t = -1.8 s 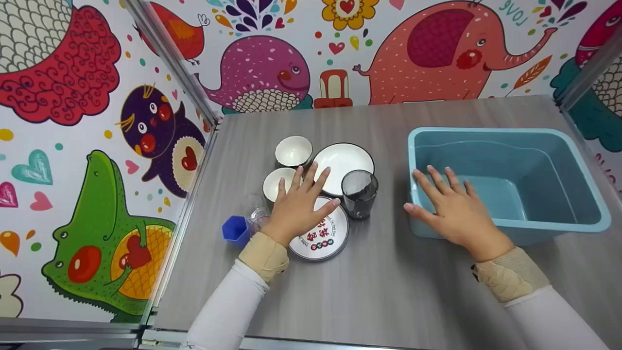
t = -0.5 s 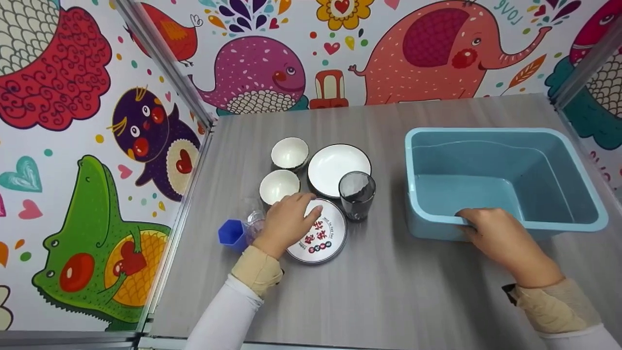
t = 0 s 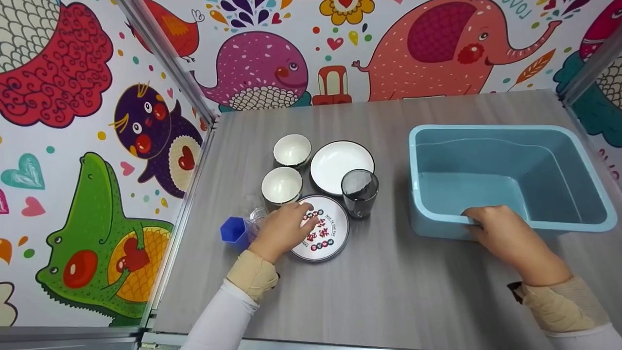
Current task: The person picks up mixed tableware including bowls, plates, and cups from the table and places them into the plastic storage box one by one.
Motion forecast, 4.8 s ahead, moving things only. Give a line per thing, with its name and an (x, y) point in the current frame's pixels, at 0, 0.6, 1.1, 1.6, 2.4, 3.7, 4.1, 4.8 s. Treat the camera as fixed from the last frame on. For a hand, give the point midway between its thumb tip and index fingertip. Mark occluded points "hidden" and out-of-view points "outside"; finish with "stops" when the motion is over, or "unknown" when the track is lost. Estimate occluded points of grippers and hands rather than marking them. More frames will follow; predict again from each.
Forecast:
left hand: (314, 219) (313, 235) (311, 239) (315, 246) (321, 253) (323, 215) (321, 209) (319, 205)

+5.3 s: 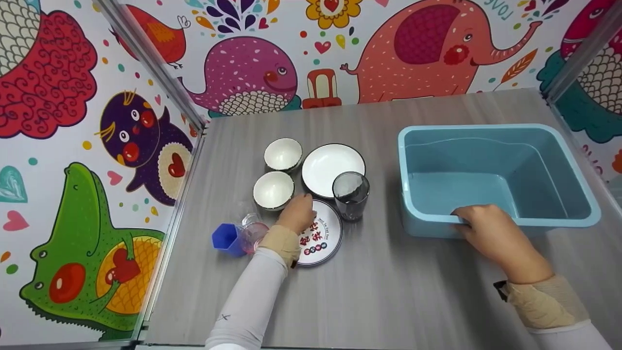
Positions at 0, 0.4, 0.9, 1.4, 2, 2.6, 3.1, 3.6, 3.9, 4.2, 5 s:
white plate with red lettering: (310, 233) (310, 233) (313, 236) (314, 241) (314, 241) (313, 245) (314, 247) (317, 244) (319, 241) (320, 240) (338, 224)
left hand: (312, 209) (313, 209) (314, 212) (313, 213) (311, 213) (312, 215) (311, 218) (313, 216) (315, 213) (317, 211) (323, 195)
right hand: (452, 228) (452, 228) (452, 230) (452, 229) (453, 231) (453, 234) (453, 233) (448, 230) (446, 230) (445, 232) (439, 230)

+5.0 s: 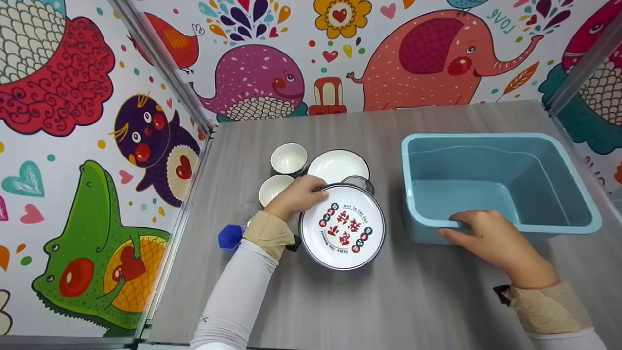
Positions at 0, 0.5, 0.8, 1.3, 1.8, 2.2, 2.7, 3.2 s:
white plate with red lettering: (342, 227) (356, 209) (363, 204) (376, 199) (390, 191) (394, 191) (396, 191) (408, 186)
left hand: (328, 199) (333, 189) (336, 184) (346, 182) (355, 177) (360, 178) (362, 179) (371, 181)
right hand: (442, 235) (437, 229) (428, 222) (422, 203) (424, 194) (428, 195) (431, 193) (445, 183)

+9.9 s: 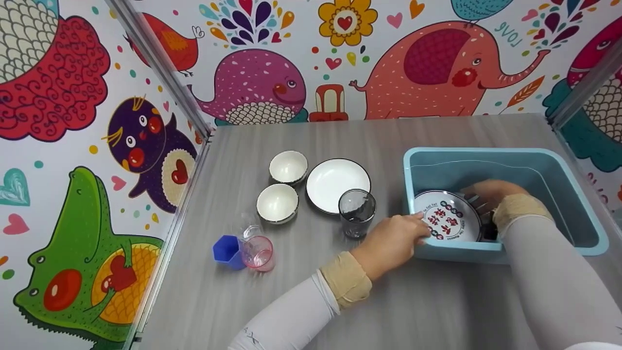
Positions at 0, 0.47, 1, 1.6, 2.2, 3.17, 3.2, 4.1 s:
left hand: (426, 241) (427, 241) (426, 243) (427, 241) (430, 241) (342, 191) (339, 192) (325, 213)
right hand: (465, 199) (466, 191) (462, 174) (447, 187) (435, 229) (425, 235) (425, 234) (425, 214)

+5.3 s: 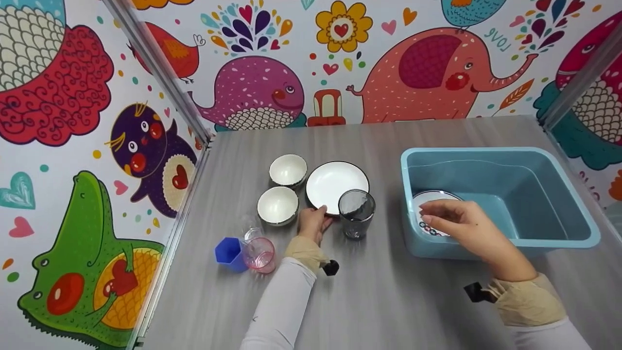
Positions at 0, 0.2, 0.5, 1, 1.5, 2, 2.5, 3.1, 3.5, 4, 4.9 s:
plain white plate with black rim: (337, 189) (338, 188) (338, 188) (338, 188) (339, 187) (339, 185) (339, 177) (339, 170) (339, 165) (344, 161) (367, 160)
left hand: (323, 212) (324, 213) (325, 213) (327, 211) (327, 209) (326, 207) (326, 200) (324, 193) (324, 189) (327, 185) (343, 183)
right hand: (420, 219) (420, 219) (421, 218) (423, 219) (424, 219) (430, 219) (428, 218) (427, 217) (427, 216) (429, 216) (432, 209)

